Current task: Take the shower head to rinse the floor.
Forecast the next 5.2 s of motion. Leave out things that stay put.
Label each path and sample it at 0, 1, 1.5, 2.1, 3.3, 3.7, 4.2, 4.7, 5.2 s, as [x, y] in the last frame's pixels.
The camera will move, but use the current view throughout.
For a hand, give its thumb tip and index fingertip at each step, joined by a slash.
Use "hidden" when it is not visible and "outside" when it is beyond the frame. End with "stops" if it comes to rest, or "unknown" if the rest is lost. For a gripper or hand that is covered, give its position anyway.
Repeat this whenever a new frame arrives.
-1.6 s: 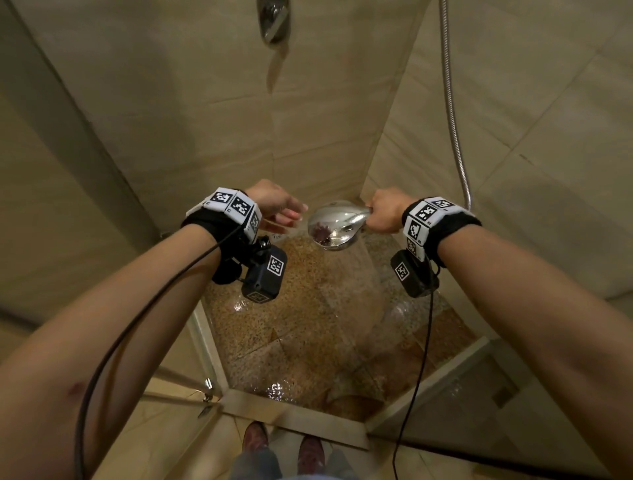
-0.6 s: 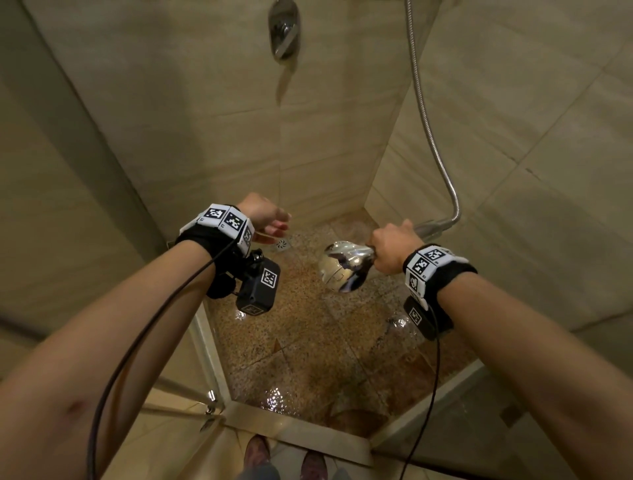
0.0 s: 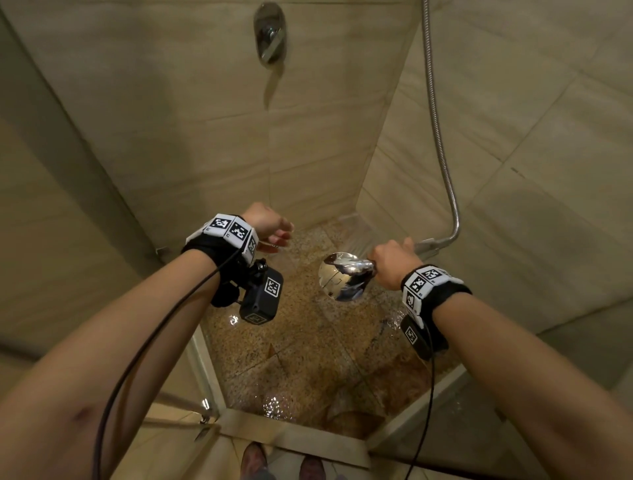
chrome handheld shower head: [352, 273] [360, 214] [333, 194] [291, 179] [290, 219] [303, 240] [324, 257] [348, 265] [355, 273]
flexible metal shower hose: [435, 124] [478, 131] [431, 124] [368, 115] [385, 118] [411, 122] [436, 135] [454, 141] [451, 142]
left hand: [289, 226]/[293, 230] [275, 222]/[278, 226] [260, 210]/[263, 215] [221, 195]/[234, 200] [246, 203]/[252, 205] [268, 213]/[282, 213] [290, 218]/[300, 222] [308, 223]/[318, 228] [305, 223]/[313, 229]
right hand: [375, 267]/[376, 272] [388, 230]/[383, 234] [356, 211]/[356, 217] [311, 202]/[323, 207] [328, 230]/[326, 234] [345, 246]/[338, 248] [370, 256]/[363, 260] [379, 257]/[382, 262] [382, 265]/[386, 265]

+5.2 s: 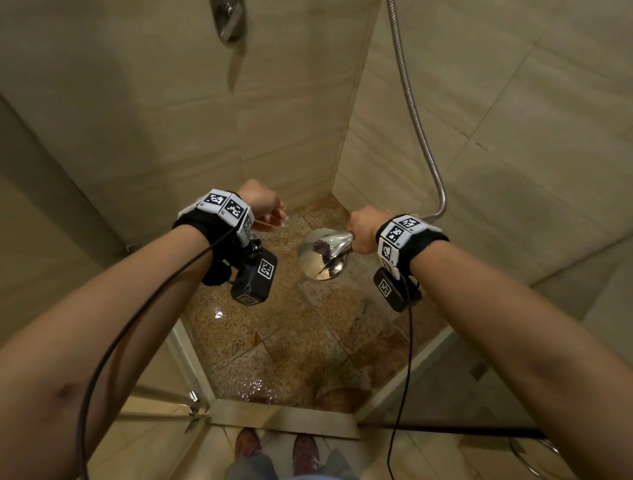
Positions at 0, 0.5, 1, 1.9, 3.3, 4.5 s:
chrome handheld shower head: [330, 250] [334, 262] [309, 266] [274, 226] [203, 192] [293, 253]
flexible metal shower hose: [414, 114] [392, 106] [367, 109] [347, 109] [281, 93] [383, 116]
left hand: [276, 203]/[285, 209] [246, 203]/[259, 210] [228, 204]/[243, 209] [207, 200]/[219, 205] [127, 180]/[139, 179] [229, 193]/[237, 194]
right hand: [356, 241]/[360, 241] [361, 249]/[357, 247] [334, 250]/[332, 252] [304, 230]/[306, 232] [231, 204]/[242, 205] [320, 243]/[326, 247]

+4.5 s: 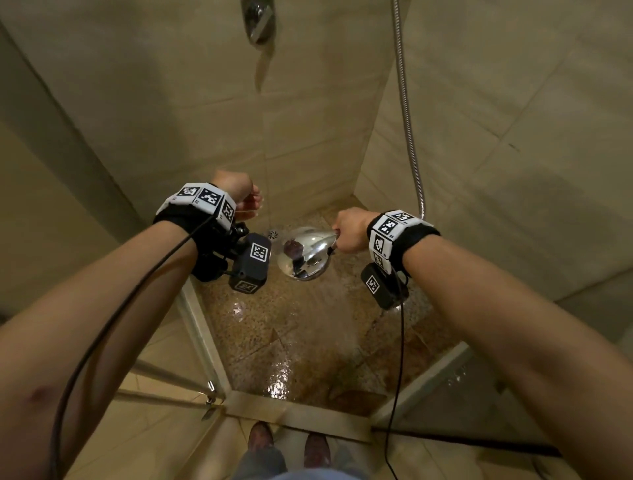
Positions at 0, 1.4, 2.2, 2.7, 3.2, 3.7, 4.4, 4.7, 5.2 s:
chrome handheld shower head: [311, 249] [320, 262] [263, 232] [306, 254] [340, 255] [327, 252] [300, 204] [312, 167] [327, 72]
flexible metal shower hose: [407, 114] [394, 118] [352, 107] [405, 115] [427, 109] [411, 106] [384, 93] [392, 73] outside
left hand: [250, 189]/[258, 189] [254, 195]/[261, 199] [213, 186]/[220, 189] [235, 190]/[241, 195] [273, 189]/[280, 194] [258, 188]/[265, 195] [227, 158]/[236, 162] [234, 131]/[242, 135] [274, 40]/[280, 39]
right hand: [338, 240]/[344, 245] [347, 253]/[346, 257] [305, 236]/[299, 240] [336, 249]/[338, 252] [364, 247]/[363, 240] [354, 244]/[352, 238] [328, 209]/[323, 214] [337, 178]/[334, 183] [344, 86]/[342, 89]

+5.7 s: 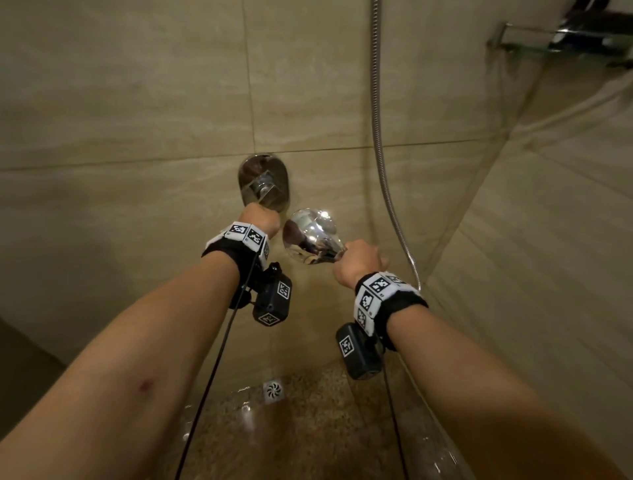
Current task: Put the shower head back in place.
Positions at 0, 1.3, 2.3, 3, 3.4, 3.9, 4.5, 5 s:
chrome handheld shower head: [318, 240] [329, 104] [323, 119] [399, 137] [404, 144] [394, 128] [389, 99] [378, 97]
chrome faucet lever: [261, 195] hidden [244, 195] stops
flexible metal shower hose: [379, 158] [267, 3] [271, 102] [298, 129] [307, 134] [274, 116] outside outside
left hand: [276, 215]/[275, 222] [311, 87]/[282, 64] [246, 120]/[247, 126] [302, 130]/[294, 136] [311, 134]/[308, 141] [286, 97]/[264, 90] outside outside
right hand: [342, 260]/[338, 262] [330, 137]/[354, 129] [334, 146]/[351, 150] [389, 164]/[416, 172] [395, 173]/[416, 182] [394, 165]/[418, 167] [395, 151]/[415, 140] [380, 127]/[409, 125]

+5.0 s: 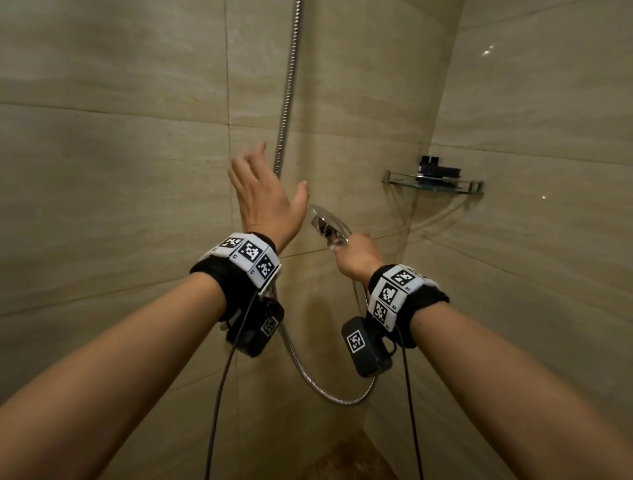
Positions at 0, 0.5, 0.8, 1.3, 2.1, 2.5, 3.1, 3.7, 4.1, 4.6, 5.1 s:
chrome handheld shower head: [331, 228] [340, 198] [333, 197] [335, 166] [339, 160] [342, 150] [326, 114] [337, 34] outside [355, 44] [282, 186]
flexible metal shower hose: [279, 168] [255, 166] [257, 155] [244, 160] [265, 268] [266, 255] [245, 246] [246, 206] [267, 173] [283, 214] [259, 291]
left hand: [304, 180]/[265, 145] [330, 175]/[315, 164] [327, 165]/[315, 163] [348, 173]/[319, 155] [335, 172]/[328, 135] [339, 155]/[325, 134] [334, 104]/[315, 81] [338, 26]/outside outside [342, 103]/[315, 104] [258, 207]/[253, 207]
right hand: [337, 246]/[353, 242] [349, 216]/[357, 207] [343, 210]/[349, 204] [341, 186]/[353, 188] [347, 178]/[346, 163] [341, 179]/[357, 168] [324, 173]/[336, 172] [340, 98]/[347, 100] [363, 63]/[363, 63] [347, 107]/[351, 112] [305, 218]/[319, 213]

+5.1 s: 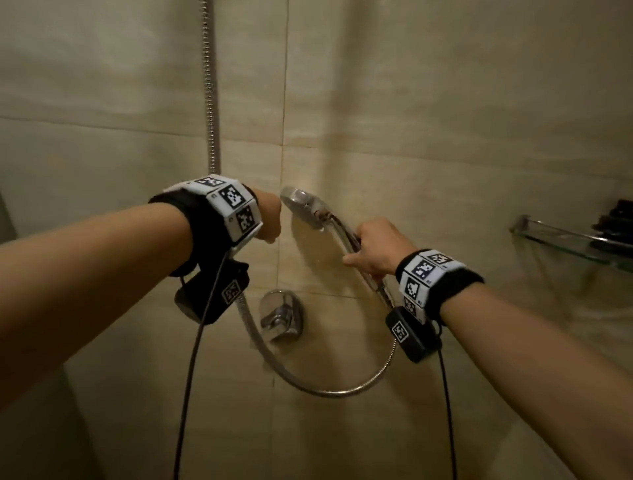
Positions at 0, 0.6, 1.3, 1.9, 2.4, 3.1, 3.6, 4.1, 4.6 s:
chrome handheld shower head: [318, 215] [301, 248] outside outside outside outside outside outside outside
flexible metal shower hose: [250, 327] [235, 360] [301, 183] [249, 123] [418, 72] [411, 52] [414, 53] [414, 42] [411, 63]
left hand: [272, 234]/[259, 233] [278, 232]/[262, 237] outside outside outside outside outside outside outside
right hand: [341, 259]/[362, 256] [319, 287]/[339, 281] [425, 27]/[442, 22] outside outside outside outside outside outside

